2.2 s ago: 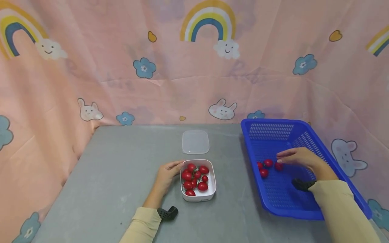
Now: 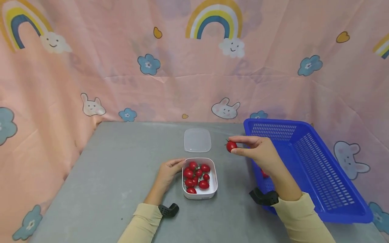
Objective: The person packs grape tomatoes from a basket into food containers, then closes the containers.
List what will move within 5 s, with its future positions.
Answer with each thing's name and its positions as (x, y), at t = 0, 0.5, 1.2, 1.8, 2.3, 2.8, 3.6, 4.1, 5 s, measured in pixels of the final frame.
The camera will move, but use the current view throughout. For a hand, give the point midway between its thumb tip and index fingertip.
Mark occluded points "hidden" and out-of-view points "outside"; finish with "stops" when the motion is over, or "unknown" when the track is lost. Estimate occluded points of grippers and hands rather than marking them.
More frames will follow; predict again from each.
red grape tomato: (232, 146) (215, 159) (203, 171) (201, 174) (201, 176) (203, 181) stops
right hand: (236, 143) (218, 156) (206, 168) (204, 173) (203, 174) (213, 163) (254, 141) (269, 140) (270, 153)

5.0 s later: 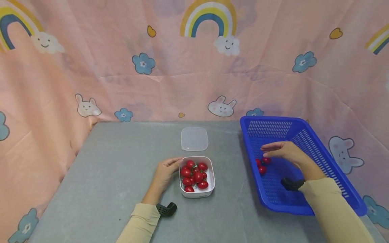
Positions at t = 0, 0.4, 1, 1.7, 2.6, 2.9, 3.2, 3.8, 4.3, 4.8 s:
red grape tomato: (266, 160) (266, 161) (267, 160) (268, 154) (271, 140) (264, 136) (249, 137) (230, 143) (220, 149) (208, 159)
right hand: (266, 150) (267, 154) (269, 159) (270, 152) (275, 136) (268, 133) (253, 134) (234, 140) (222, 146) (211, 156)

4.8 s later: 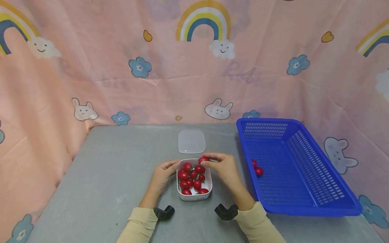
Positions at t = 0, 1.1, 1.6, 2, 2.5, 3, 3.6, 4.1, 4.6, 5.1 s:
red grape tomato: (204, 161) (198, 166) (198, 167) (200, 170) stops
right hand: (208, 157) (201, 165) (201, 166) (203, 162) (208, 156) (227, 146) (250, 143) (260, 143) (264, 142) (260, 149)

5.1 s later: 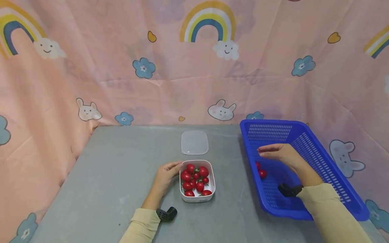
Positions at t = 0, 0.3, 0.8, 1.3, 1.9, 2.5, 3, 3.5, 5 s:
red grape tomato: (258, 165) (258, 165) (258, 165) (258, 164) (265, 143) (242, 145) (222, 155) (213, 161) (197, 175)
right hand: (264, 151) (263, 153) (259, 158) (260, 164) (270, 141) (247, 142) (228, 151) (219, 157) (201, 173)

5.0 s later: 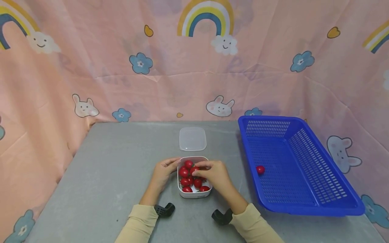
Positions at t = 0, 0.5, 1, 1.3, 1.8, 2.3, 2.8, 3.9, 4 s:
right hand: (199, 169) (199, 169) (202, 165) (211, 161) (240, 148) (253, 143) (260, 147) (262, 160) (262, 161)

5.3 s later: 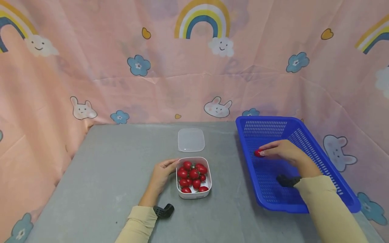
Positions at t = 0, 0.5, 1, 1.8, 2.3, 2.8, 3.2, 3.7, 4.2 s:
red grape tomato: (259, 153) (242, 142) (221, 146) (195, 171) (191, 178) (191, 180) (192, 188) stops
left hand: (185, 161) (186, 161) (185, 161) (185, 161) (186, 161) (186, 161) (186, 160) (187, 158) (179, 140)
right hand: (263, 151) (249, 139) (228, 144) (201, 166) (197, 177) (196, 178) (200, 168) (212, 135) (213, 132)

